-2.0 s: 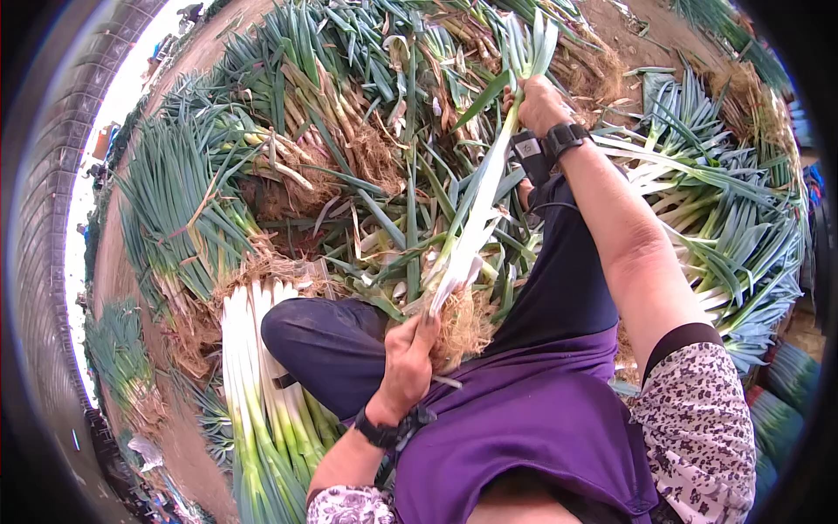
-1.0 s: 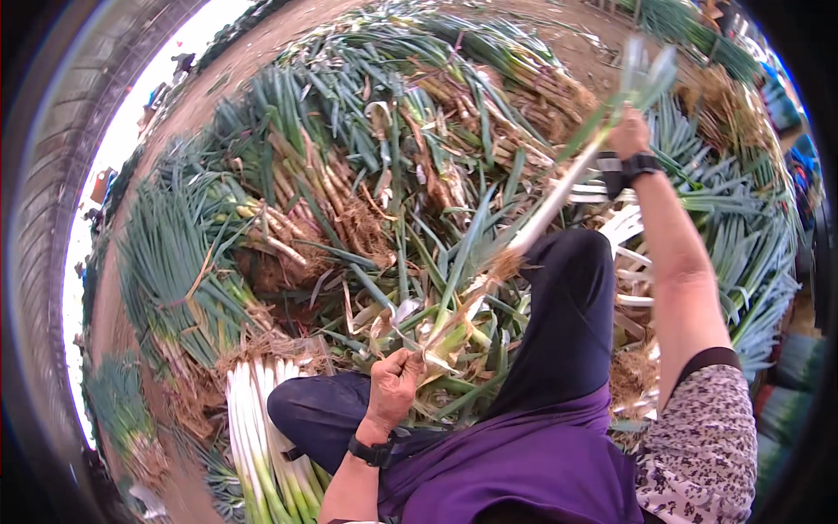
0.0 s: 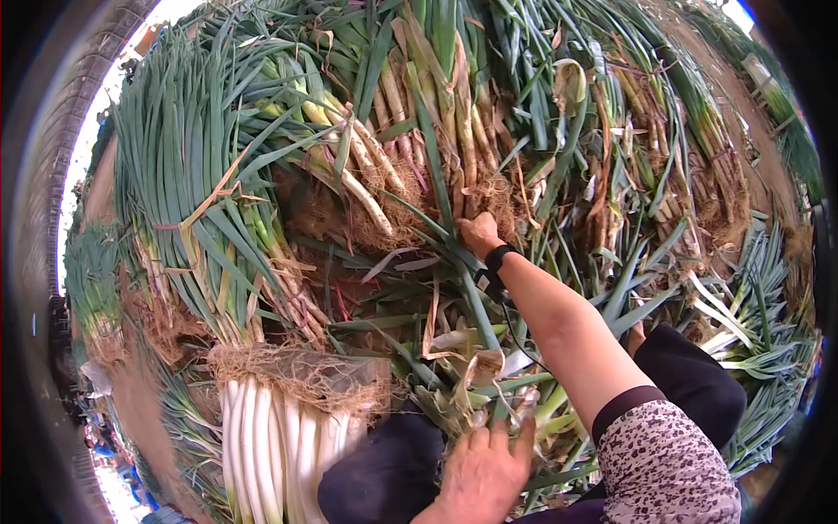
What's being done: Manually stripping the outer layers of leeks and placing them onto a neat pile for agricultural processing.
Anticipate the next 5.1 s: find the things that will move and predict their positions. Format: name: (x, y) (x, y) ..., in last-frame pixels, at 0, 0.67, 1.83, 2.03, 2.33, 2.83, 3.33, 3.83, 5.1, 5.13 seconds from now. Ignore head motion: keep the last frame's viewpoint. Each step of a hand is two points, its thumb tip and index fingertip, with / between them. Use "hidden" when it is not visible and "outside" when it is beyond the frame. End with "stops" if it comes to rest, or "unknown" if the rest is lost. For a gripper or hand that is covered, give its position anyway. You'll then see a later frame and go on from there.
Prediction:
thick leek with long green leaves: (461, 105) (588, 179) (593, 449) (636, 472) (681, 443) (694, 396) (669, 414) (678, 429) (711, 455) (712, 456)
left hand: (525, 456)/(533, 419) (560, 396)/(543, 358) (555, 346)/(562, 357) (591, 373)/(602, 367) (619, 399)/(628, 396) (647, 392)/(626, 359) (646, 398)/(654, 382) (635, 424)/(629, 411) (651, 448)/(642, 432) (649, 448)/(641, 434)
right hand: (465, 219)/(475, 226) (571, 340)/(559, 337) (559, 450)/(554, 446) (658, 346)/(638, 360) (653, 318)/(631, 312) (725, 315)/(707, 284) (705, 365)/(699, 326) (693, 359)/(683, 317) (758, 342)/(724, 356) (757, 342)/(723, 359)

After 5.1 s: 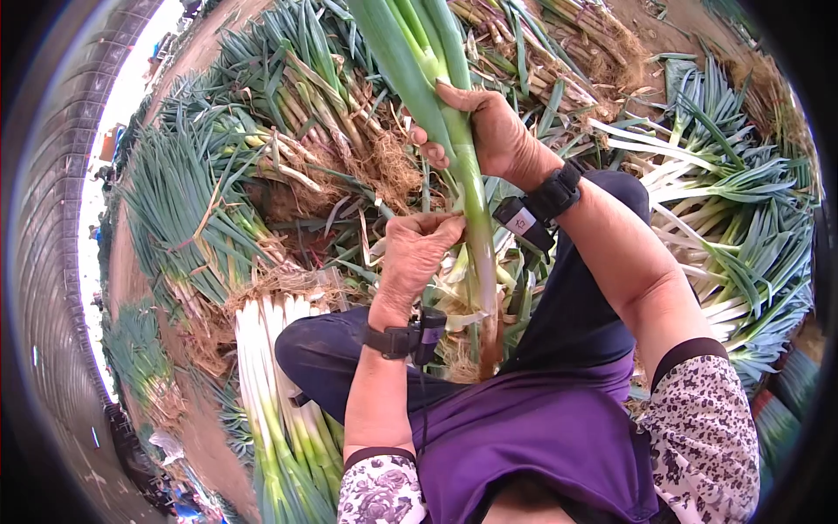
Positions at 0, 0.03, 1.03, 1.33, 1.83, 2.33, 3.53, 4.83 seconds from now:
thick leek with long green leaves: (469, 177) (467, 176) (447, 165) (430, 178) (446, 174) (464, 163) (505, 179) (538, 132)
left hand: (461, 220)/(462, 217) (461, 221)/(463, 219) (452, 291)/(445, 297) (438, 221)/(423, 216) (453, 215)/(445, 215) (480, 320)/(473, 319) (480, 238)/(484, 236) (499, 276)/(477, 270)
right hand: (438, 83)/(409, 111) (438, 84)/(410, 113) (412, 103)/(403, 107) (410, 139)/(412, 97) (415, 139)/(440, 99) (439, 100)/(455, 73) (494, 65)/(451, 67) (547, 24)/(547, 28)

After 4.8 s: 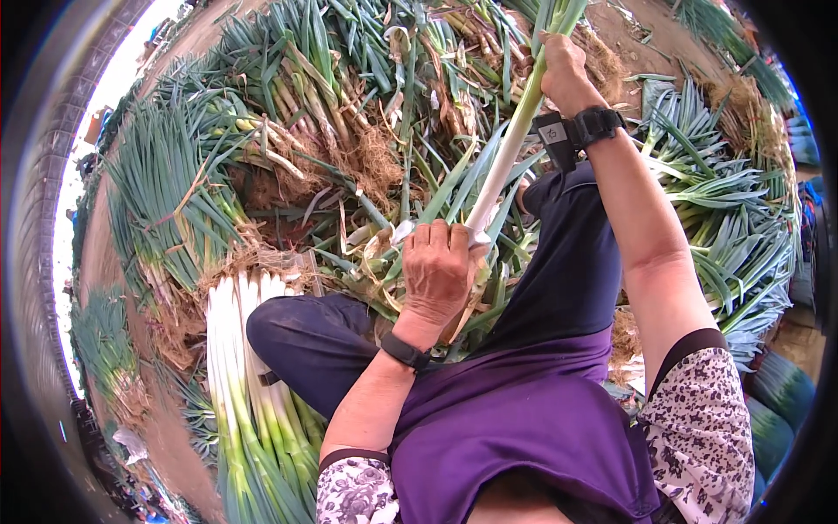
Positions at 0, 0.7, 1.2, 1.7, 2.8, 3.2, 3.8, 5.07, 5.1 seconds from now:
thick leek with long green leaves: (522, 118) (545, 132) (537, 150) (552, 164) (557, 152) (543, 124) (271, 212) (223, 430) (226, 430)
left hand: (482, 245)/(461, 237) (415, 328)/(398, 324) (471, 268)/(452, 265) (469, 315)/(467, 318) (432, 308)/(436, 309) (378, 300)/(333, 265) (192, 211)/(199, 193) outside outside
right hand: (538, 31)/(537, 35) (588, 74)/(593, 67) (560, 70)/(563, 75) (574, 80)/(569, 84) (581, 73)/(565, 80) (563, 59)/(557, 61) (457, 166)/(457, 162) (255, 263)/(241, 253) (250, 264)/(237, 255)

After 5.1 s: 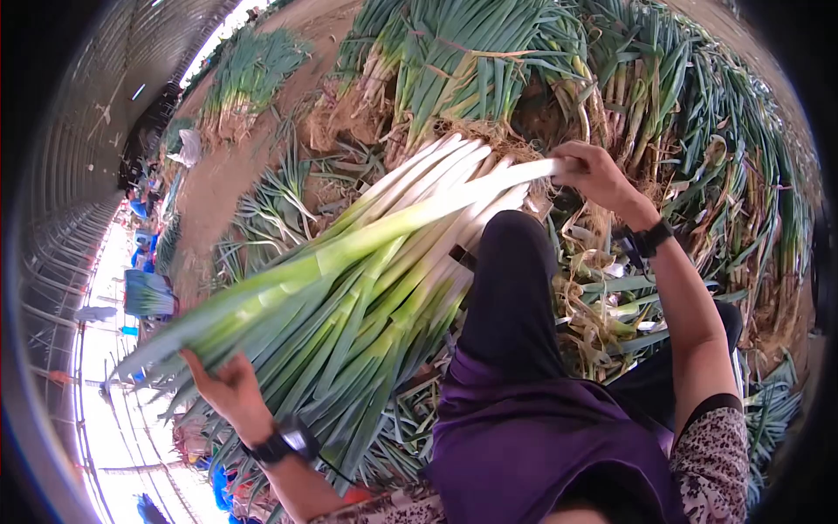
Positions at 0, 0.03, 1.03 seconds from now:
left hand: (182, 355)/(193, 334) (191, 370)/(204, 348) (382, 315)/(362, 288)
right hand: (560, 179)/(555, 159) (552, 174)/(547, 155) (506, 165)/(486, 157)

